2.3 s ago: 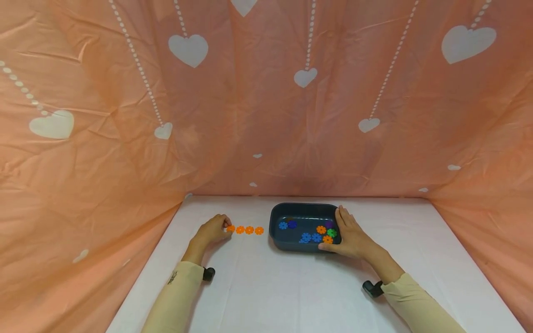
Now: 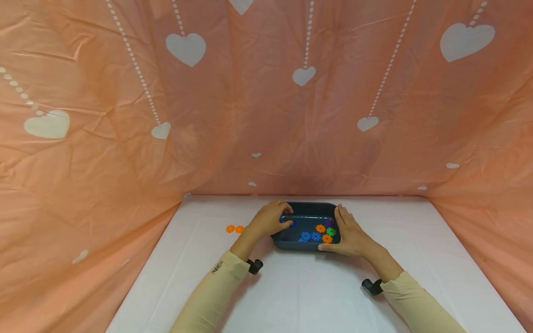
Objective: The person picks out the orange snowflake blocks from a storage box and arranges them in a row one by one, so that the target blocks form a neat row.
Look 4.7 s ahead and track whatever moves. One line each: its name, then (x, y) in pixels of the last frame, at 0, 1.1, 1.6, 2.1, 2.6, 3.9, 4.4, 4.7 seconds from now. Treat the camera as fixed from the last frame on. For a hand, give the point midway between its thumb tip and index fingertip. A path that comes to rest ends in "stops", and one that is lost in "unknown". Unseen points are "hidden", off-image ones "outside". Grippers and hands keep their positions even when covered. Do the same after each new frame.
orange snowflake block: (321, 228) (321, 228) (321, 228) (321, 228) (321, 227) (320, 228) (317, 224) (313, 220)
left hand: (289, 219) (314, 226) (318, 228) (319, 228) (319, 228) (317, 229) (314, 226) (310, 222)

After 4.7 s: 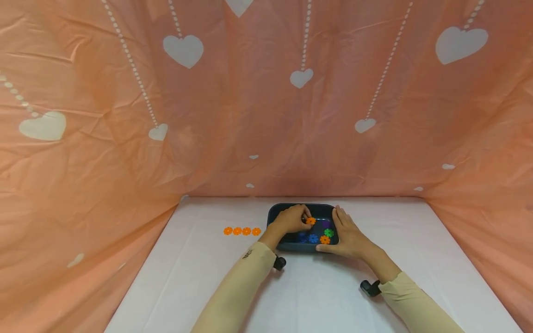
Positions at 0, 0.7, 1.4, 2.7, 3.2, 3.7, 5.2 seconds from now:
orange snowflake block: (311, 221) (291, 213) (260, 211) hidden (218, 229) stops
left hand: (308, 224) (288, 216) (257, 214) unknown

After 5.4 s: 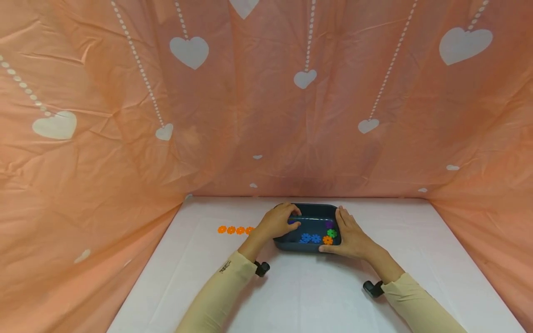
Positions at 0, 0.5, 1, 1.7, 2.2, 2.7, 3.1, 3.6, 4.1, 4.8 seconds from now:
orange snowflake block: (328, 240) (328, 240) (328, 240) (328, 240) (328, 239) (325, 236) (322, 229) (309, 218) (289, 212) (259, 211)
left hand: (297, 221) (313, 225) (321, 235) (324, 239) (324, 240) (323, 239) (318, 231) (305, 221) (286, 215) (256, 214)

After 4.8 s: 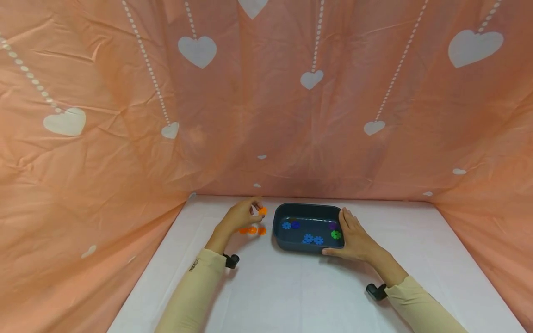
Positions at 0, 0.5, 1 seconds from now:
orange snowflake block: (262, 211) (242, 216) (225, 219)
left hand: (260, 215) (240, 219) (223, 222)

